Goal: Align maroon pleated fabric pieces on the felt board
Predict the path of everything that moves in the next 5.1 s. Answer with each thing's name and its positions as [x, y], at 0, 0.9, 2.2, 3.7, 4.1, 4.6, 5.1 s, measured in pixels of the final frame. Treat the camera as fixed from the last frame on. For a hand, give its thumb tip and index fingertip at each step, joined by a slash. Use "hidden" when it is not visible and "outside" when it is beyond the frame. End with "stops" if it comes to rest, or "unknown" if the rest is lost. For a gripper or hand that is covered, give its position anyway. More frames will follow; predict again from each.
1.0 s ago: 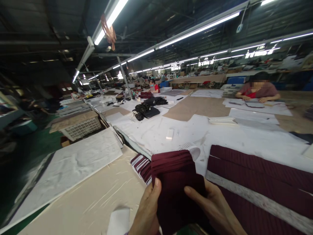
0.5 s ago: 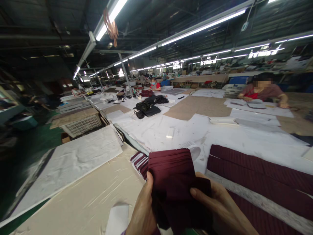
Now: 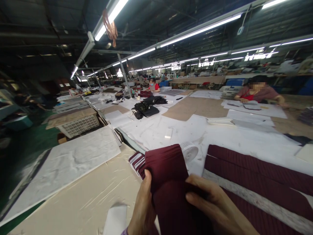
right hand: [187, 193]/[190, 201] [181, 187]/[181, 185] [179, 177]/[171, 177] [181, 181]/[172, 176] [181, 184]/[172, 180] [181, 186]/[178, 172] [176, 185]/[170, 176]

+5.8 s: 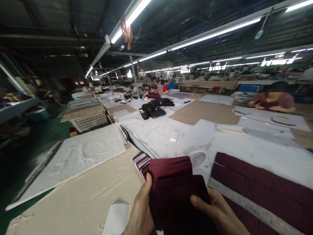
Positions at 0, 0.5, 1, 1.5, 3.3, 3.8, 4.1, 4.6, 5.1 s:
maroon fabric stack: [176, 195] [177, 198] [177, 198] [176, 195] hidden [226, 208] stops
left hand: [152, 173]/[172, 171] [152, 175]/[172, 175] [152, 180]/[170, 176] [172, 191]/[170, 177] unknown
right hand: [190, 196]/[180, 186] [187, 197]/[177, 182] [186, 196]/[177, 183] [186, 194]/[178, 183] outside outside outside outside/[310, 211] outside/[311, 210]

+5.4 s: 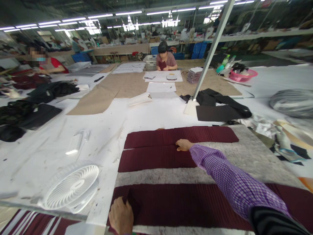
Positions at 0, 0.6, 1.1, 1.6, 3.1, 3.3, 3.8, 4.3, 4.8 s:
right hand: [177, 149]/[177, 146] [178, 154]/[175, 150] [172, 149]/[169, 146] [172, 152]/[172, 149] [185, 149]/[185, 147] [185, 149]/[185, 147] [184, 148]/[184, 146] [185, 148]/[186, 144] [185, 150]/[188, 148]

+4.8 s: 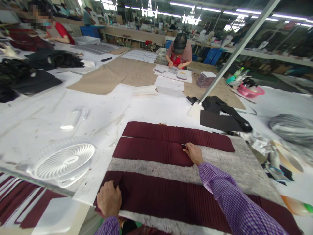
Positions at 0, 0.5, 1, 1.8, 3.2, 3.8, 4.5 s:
right hand: [184, 149]/[186, 148] [183, 150]/[183, 149] [186, 149]/[188, 146] [186, 149]/[187, 149] [188, 149]/[190, 147] [168, 154]/[170, 144] [170, 151]/[173, 142]

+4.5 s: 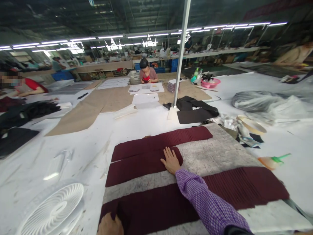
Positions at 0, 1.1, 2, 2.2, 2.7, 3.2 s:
maroon fabric stack: [115, 215] outside hidden hidden hidden hidden
left hand: [114, 215]/[114, 215] outside unknown
right hand: [157, 159]/[158, 150] outside/[112, 228] unknown

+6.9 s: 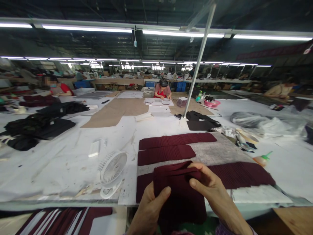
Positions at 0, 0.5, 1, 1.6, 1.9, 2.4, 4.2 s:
maroon fabric stack: [179, 193] [179, 187] [177, 187] [176, 183] [173, 181] [177, 192] [166, 185]
left hand: [172, 184]/[174, 169] [175, 182]/[176, 167] [176, 182]/[180, 173] [166, 175]/[167, 166] [164, 176]/[164, 166] [161, 173]/[166, 163] [162, 185]/[160, 175]
right hand: [189, 178]/[187, 168] [187, 172]/[184, 168] [182, 180]/[181, 174] [185, 184]/[176, 179] [183, 188]/[178, 182] [183, 182]/[183, 186] unknown

